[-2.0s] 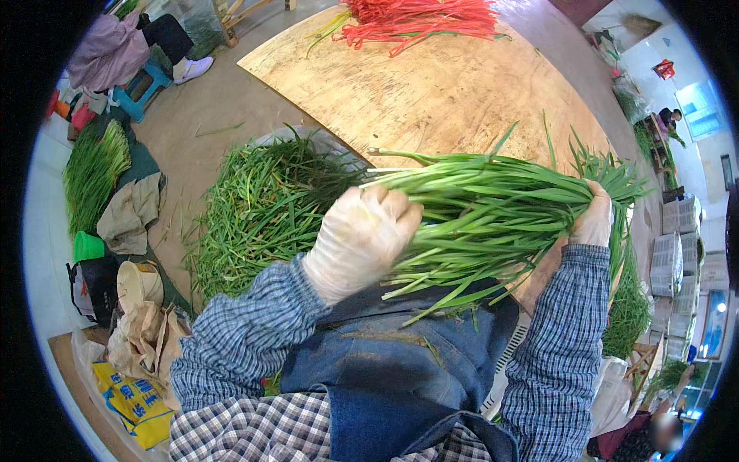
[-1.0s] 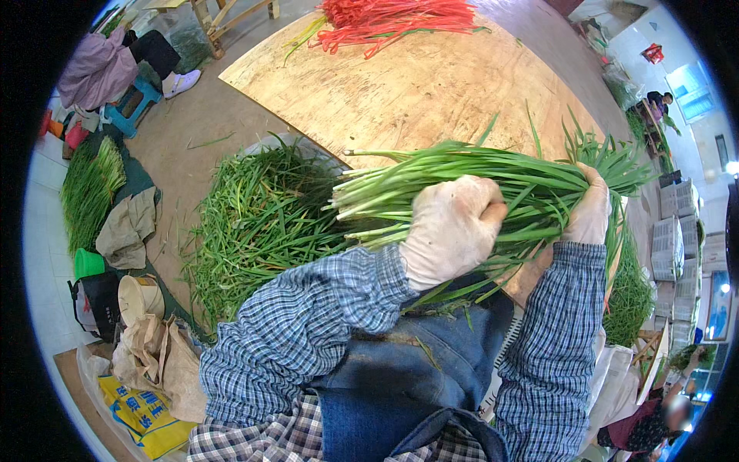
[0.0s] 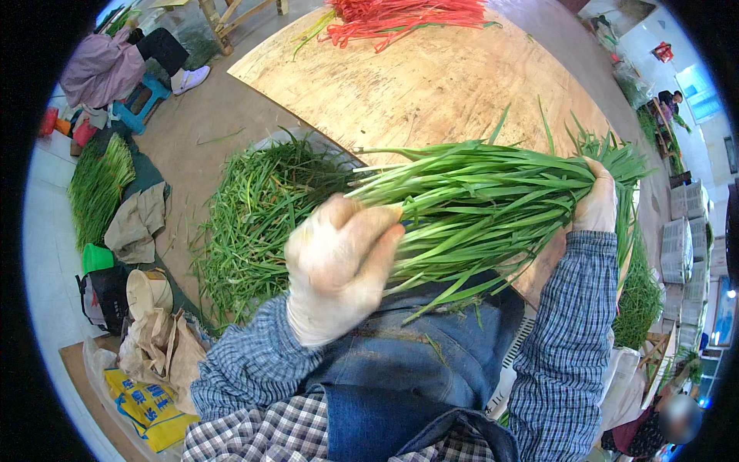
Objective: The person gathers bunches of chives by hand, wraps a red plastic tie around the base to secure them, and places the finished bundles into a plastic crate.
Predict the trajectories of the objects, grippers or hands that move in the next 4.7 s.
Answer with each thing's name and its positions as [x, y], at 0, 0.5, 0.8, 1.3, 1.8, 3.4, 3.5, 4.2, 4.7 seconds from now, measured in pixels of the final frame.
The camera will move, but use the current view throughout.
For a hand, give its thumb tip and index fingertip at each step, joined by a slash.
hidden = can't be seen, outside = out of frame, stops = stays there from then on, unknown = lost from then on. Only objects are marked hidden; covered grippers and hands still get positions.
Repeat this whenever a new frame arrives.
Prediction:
large bunch of green chives: [485, 204] [486, 206] [513, 200] [492, 205] [491, 208] [493, 206] [494, 205] [482, 209] [484, 201]
left hand: [393, 235]/[394, 219] [409, 222]/[413, 214] [480, 193]/[477, 188] [406, 225]/[432, 205] [401, 166]/[388, 165] [500, 127]/[497, 127] [503, 139]/[501, 136] [471, 26]/[482, 32] [285, 151]/[298, 114]

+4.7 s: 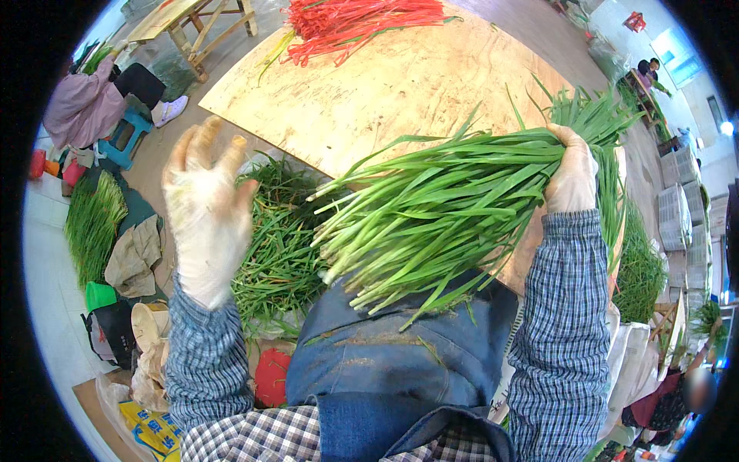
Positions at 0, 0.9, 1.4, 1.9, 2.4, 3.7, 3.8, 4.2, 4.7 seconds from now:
left hand: [254, 179]/[261, 143] [317, 256]/[320, 244] [369, 285]/[361, 217] [382, 233]/[389, 197] [411, 218]/[407, 178] [298, 241]/[306, 242] [247, 242]/[253, 237] [404, 258]/[398, 231] [358, 280]/[352, 260]
right hand: [559, 129]/[555, 132] [551, 131]/[548, 134] [559, 136]/[547, 138] [555, 139]/[548, 139] [555, 138]/[550, 139] [556, 171]/[557, 158] [558, 172]/[558, 159] [559, 166]/[554, 158] [560, 176]/[558, 158]

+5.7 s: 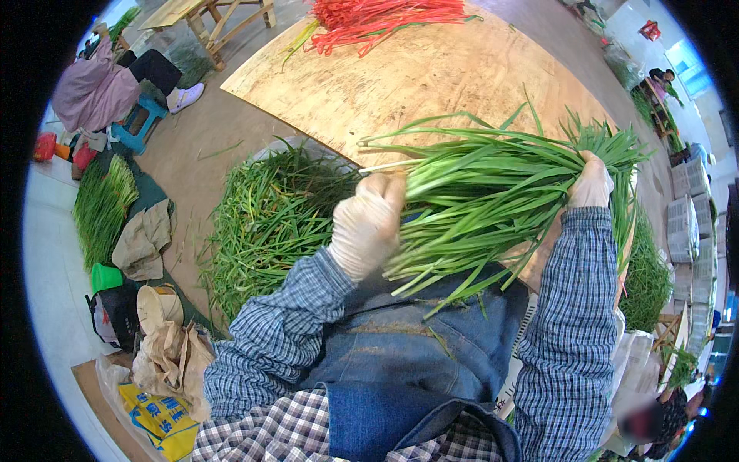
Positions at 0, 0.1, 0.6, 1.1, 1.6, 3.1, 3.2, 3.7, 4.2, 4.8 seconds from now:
large bunch of green chives: [487, 194] [488, 197] [470, 192] [472, 196] [476, 198] [474, 189] [484, 194] [492, 193] [484, 191] [483, 193]
left hand: [396, 202]/[403, 170] [394, 183]/[395, 167] [351, 179]/[347, 164] [383, 238]/[379, 226] [368, 201]/[376, 175] [383, 212]/[384, 222] [388, 210]/[386, 217] [448, 238]/[421, 254] [429, 253]/[423, 249] [422, 243]/[408, 216]
right hand: [581, 147]/[580, 151] [578, 148]/[577, 151] [562, 140]/[563, 142] [573, 146]/[568, 148] [570, 151]/[564, 153] [613, 235]/[597, 230] [569, 291]/[549, 288] [490, 279]/[465, 257] [449, 268]/[445, 249] [469, 274]/[457, 252]

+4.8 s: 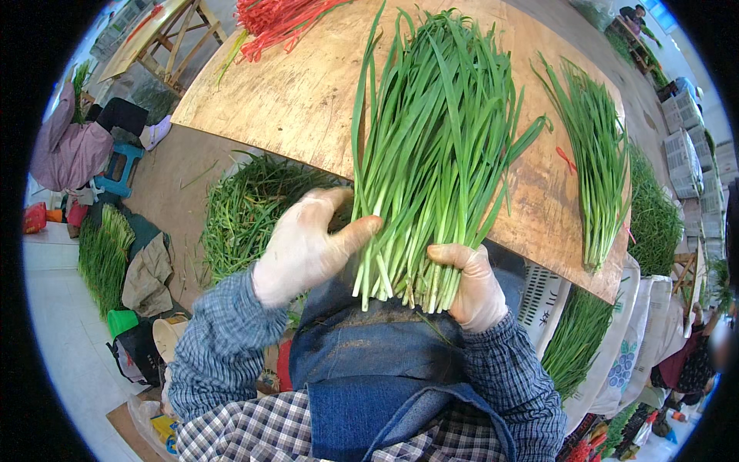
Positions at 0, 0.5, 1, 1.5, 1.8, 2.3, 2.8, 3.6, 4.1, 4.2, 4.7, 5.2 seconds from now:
left hand: [372, 225]/[357, 200] [422, 291]/[435, 256] [420, 277]/[429, 263] [419, 275]/[417, 263] [409, 267]/[403, 262] [398, 304]/[399, 295] [391, 280]/[399, 262] [261, 284]/[263, 264] [414, 260]/[394, 256] [409, 254]/[396, 258] [219, 265]/[227, 265] [314, 227]/[321, 227]
right hand: [435, 249]/[421, 227] [448, 247]/[433, 236] [441, 246]/[427, 233] [436, 246]/[425, 226] [452, 250]/[433, 234] [427, 251]/[423, 233] [435, 248]/[427, 227] [439, 249]/[427, 232] [442, 247]/[430, 237] [442, 247]/[430, 239] [444, 249]/[432, 239] [453, 250]/[438, 231]

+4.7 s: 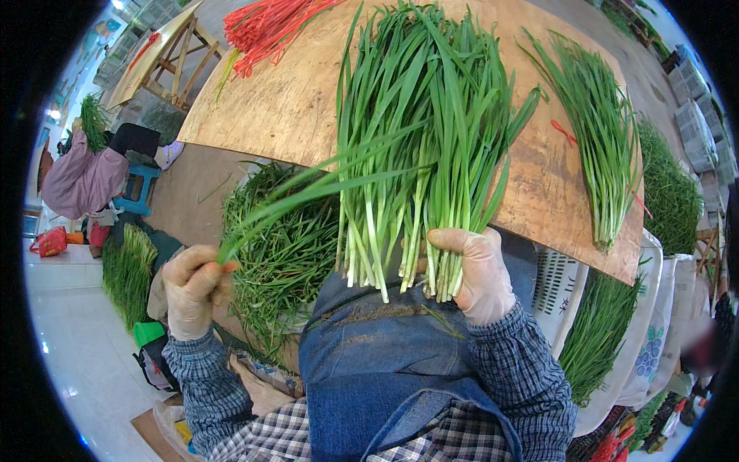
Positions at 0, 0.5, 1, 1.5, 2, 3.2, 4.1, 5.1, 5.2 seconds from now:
large bunch of green chives: [421, 141] [423, 139] [433, 130] [457, 37] outside outside [470, 96] [445, 121] [444, 121]
left hand: [221, 265]/[230, 265] [310, 226]/[321, 226] [423, 219]/[416, 232] [430, 241]/[440, 213] [472, 157]/[475, 135] [400, 331]/[406, 315] [300, 221]/[298, 199] [394, 238]/[406, 211] [396, 239]/[409, 212]
right hand: [433, 235]/[422, 227] [444, 236]/[431, 219] [413, 236]/[402, 229] [508, 177]/[498, 175] [577, 6]/outside [496, 75]/[481, 45] [490, 198]/[472, 207] [463, 222]/[448, 222] [465, 220]/[448, 221]

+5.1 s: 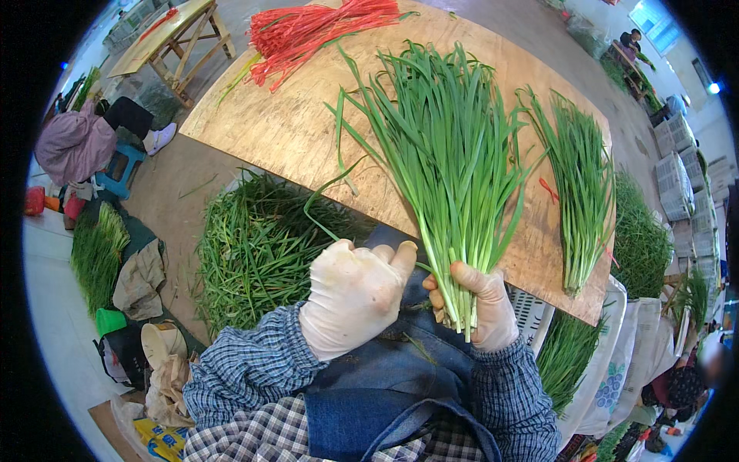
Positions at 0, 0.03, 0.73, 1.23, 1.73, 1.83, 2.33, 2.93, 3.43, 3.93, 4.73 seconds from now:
large bunch of green chives: [453, 173] [452, 173] [444, 176] [462, 173] [481, 167] [505, 169] [430, 184] [420, 185] [418, 195] [415, 201] [524, 113]
left hand: [394, 272]/[408, 250] [395, 274]/[410, 251] [382, 297]/[395, 262] [365, 333]/[369, 313] [414, 209]/[422, 174] [390, 207]/[393, 176] [396, 271]/[425, 236] [403, 257]/[410, 217] [378, 291]/[376, 265] [402, 274]/[398, 246] [481, 231]/[467, 108]
right hand: [457, 266]/[440, 263] [459, 264]/[440, 261] [435, 268]/[427, 271] [438, 268]/[431, 270] [510, 259]/[463, 243] [537, 262]/[486, 241] [377, 305]/[379, 292] [366, 312]/[370, 306] [380, 315]/[359, 295] [349, 319]/[330, 297] [514, 135]/[505, 89]

